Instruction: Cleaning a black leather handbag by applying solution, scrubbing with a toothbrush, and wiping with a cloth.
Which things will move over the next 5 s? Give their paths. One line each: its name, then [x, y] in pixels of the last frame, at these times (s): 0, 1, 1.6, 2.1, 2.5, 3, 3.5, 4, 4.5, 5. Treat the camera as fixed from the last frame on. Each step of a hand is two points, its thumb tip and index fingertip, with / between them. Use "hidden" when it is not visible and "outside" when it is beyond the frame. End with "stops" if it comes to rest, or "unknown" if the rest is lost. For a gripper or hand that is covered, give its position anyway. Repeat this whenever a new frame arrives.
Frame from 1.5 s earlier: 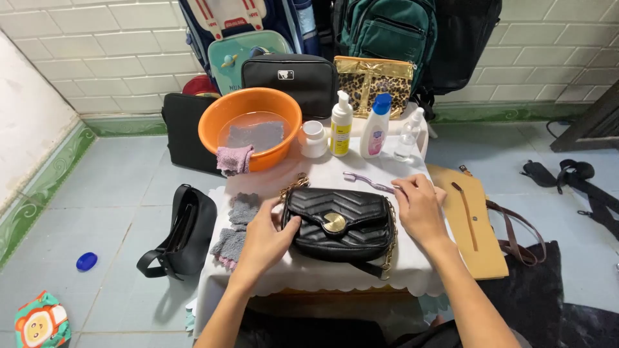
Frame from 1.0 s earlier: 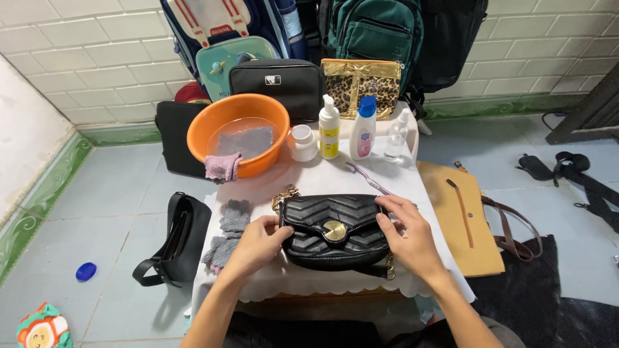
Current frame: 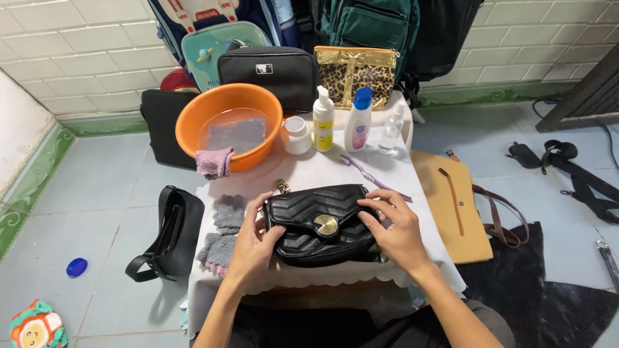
clear spray bottle: [391, 130] [391, 130] [395, 132] [424, 218] [364, 194] [334, 192] [335, 244] [389, 254] [398, 253] [369, 192]
left hand: [280, 232]/[273, 193] [285, 251]/[280, 205] [286, 238]/[275, 198] [289, 238]/[273, 193] [288, 234]/[267, 190] [288, 235]/[266, 190] [287, 238]/[273, 193] [288, 239]/[272, 193] [288, 238]/[271, 193] [287, 233]/[267, 189]
right hand: [362, 217]/[358, 204] [361, 173]/[360, 175] [385, 141]/[391, 130] [435, 223]/[419, 154] [351, 199]/[347, 155] [327, 189]/[314, 154] [334, 248]/[314, 214] [379, 258]/[364, 215] [387, 251]/[379, 216] [362, 189]/[348, 161]

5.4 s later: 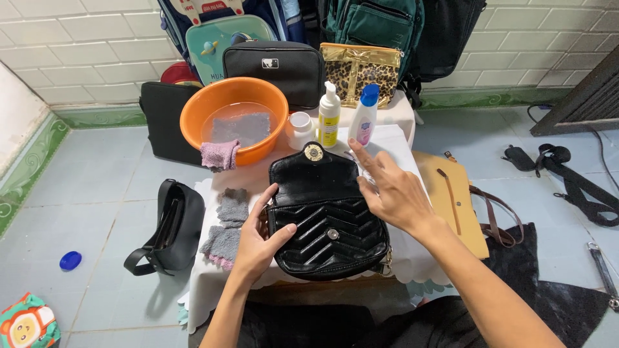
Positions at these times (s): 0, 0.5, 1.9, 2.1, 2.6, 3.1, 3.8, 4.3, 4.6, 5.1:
black quilted leather handbag: [325, 217] [325, 218] [311, 240] [313, 242] [332, 224] [338, 222] stops
purple toothbrush: [380, 180] [380, 180] [375, 178] [380, 179] [395, 172] [390, 178] [382, 183] [386, 190] stops
clear spray bottle: [370, 178] hidden [399, 130] stops
grey and pink cloth: [221, 246] [221, 246] [221, 246] [221, 246] [221, 246] [221, 246] [229, 244] [229, 240] [260, 239] [316, 192]
left hand: [294, 227]/[273, 183] [294, 226]/[271, 183] [263, 249]/[251, 214] [264, 249]/[253, 220] [290, 228]/[280, 215] [298, 227]/[281, 211] [228, 242]/[209, 229] [216, 233]/[220, 235] [245, 226]/[257, 225] [281, 202]/[279, 187]
right hand: [361, 178]/[347, 143] [322, 186]/[298, 160] [393, 189]/[394, 178] [388, 191]/[386, 182] [407, 187]/[403, 174] [402, 191]/[398, 178] [399, 191]/[398, 180] [402, 187]/[402, 187] [402, 186]/[398, 182] [323, 188]/[314, 173]

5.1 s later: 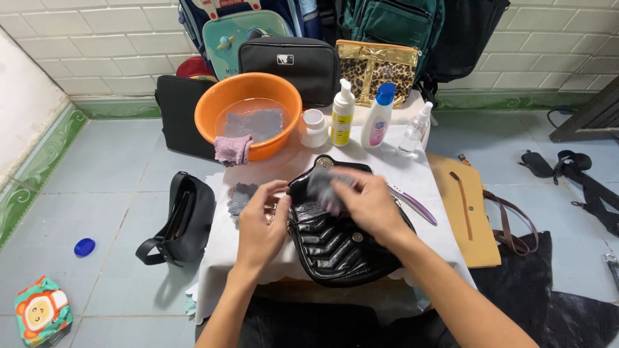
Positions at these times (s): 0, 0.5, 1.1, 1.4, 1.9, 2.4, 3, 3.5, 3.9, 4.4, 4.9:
grey and pink cloth: [327, 189] [299, 193] [301, 185] [302, 195] [333, 178] [292, 190] [332, 181] [339, 179] [345, 170] [349, 174] [321, 178]
left hand: [290, 198]/[289, 184] [292, 216]/[288, 195] [298, 219]/[286, 193] [299, 220]/[286, 194] [297, 219]/[286, 193] [297, 218]/[285, 196] [297, 216]/[283, 188] stops
right hand: [333, 186]/[324, 171] [307, 216]/[287, 208] [316, 182]/[303, 172] [327, 209]/[306, 209] [338, 197]/[340, 192] [302, 207]/[297, 185] [332, 205]/[344, 200] [339, 197]/[354, 191] [330, 188]/[349, 192] [331, 193]/[341, 204] [301, 199]/[326, 184]

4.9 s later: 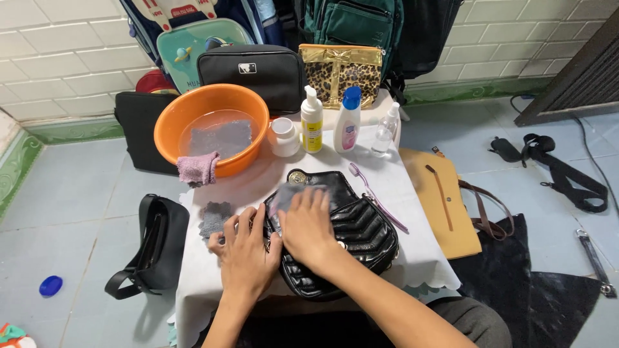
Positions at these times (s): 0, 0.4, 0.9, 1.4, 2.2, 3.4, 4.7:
grey and pink cloth: [293, 196] [274, 203] [276, 218] [290, 203] [310, 181] [324, 183] [350, 231]
left hand: [275, 235]/[259, 207] [270, 237]/[260, 215] [270, 237]/[257, 209] [271, 238]/[247, 202] [268, 239]/[262, 205] stops
right hand: [279, 214]/[304, 196] [275, 215]/[268, 197] [304, 232]/[269, 233] [296, 212]/[269, 198] [324, 198]/[302, 183] [319, 199]/[311, 184] [375, 271]/[344, 230]

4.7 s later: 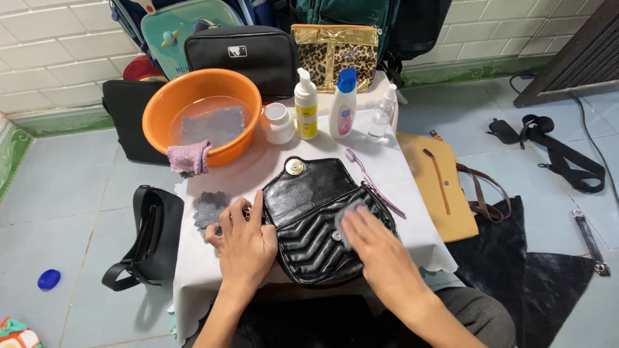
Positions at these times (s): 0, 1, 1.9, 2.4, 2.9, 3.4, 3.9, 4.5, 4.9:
grey and pink cloth: [349, 218] [293, 226] [326, 228] [362, 207] [361, 233] [361, 228] [343, 208] [347, 197] [298, 263]
right hand: [375, 258]/[343, 217] [290, 266]/[287, 229] [340, 266]/[320, 233] [369, 237]/[359, 207] [362, 273]/[354, 235] [369, 263]/[360, 226] [363, 236]/[334, 196] [355, 211]/[346, 196] [330, 279]/[293, 274]

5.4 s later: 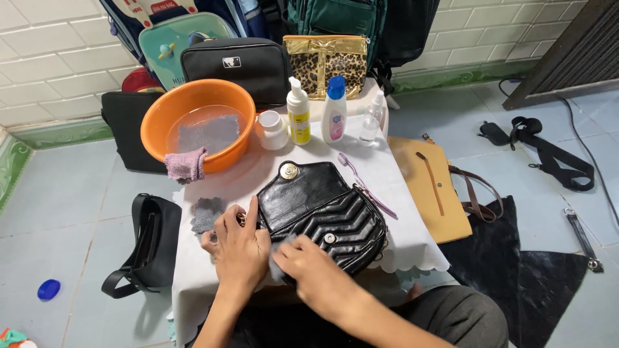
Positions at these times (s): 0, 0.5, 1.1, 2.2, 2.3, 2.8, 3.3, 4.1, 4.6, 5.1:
black quilted leather handbag: [318, 223] [318, 225] [318, 224] [312, 226] [310, 226] [313, 225] [312, 227] [308, 229] [311, 221] [306, 214]
grey and pink cloth: [281, 258] [319, 256] [344, 222] [308, 235] [322, 218] [331, 217] [344, 241] [336, 209] [312, 275] [284, 291]
left hand: [258, 232]/[251, 201] [257, 233]/[251, 202] [260, 231]/[250, 201] [323, 292]/[257, 228] [320, 291]/[253, 228] [321, 287]/[262, 225] [319, 289]/[261, 227] [316, 286]/[261, 229] [310, 279]/[258, 222] [278, 293]/[273, 266]
right hand: [299, 278]/[270, 259] [331, 281]/[307, 259] [354, 243]/[336, 221] [321, 268]/[296, 247] [334, 240]/[316, 217] [350, 242]/[326, 216] [351, 281]/[333, 246] [341, 233]/[330, 212] [331, 280]/[303, 261] [290, 283]/[274, 275]

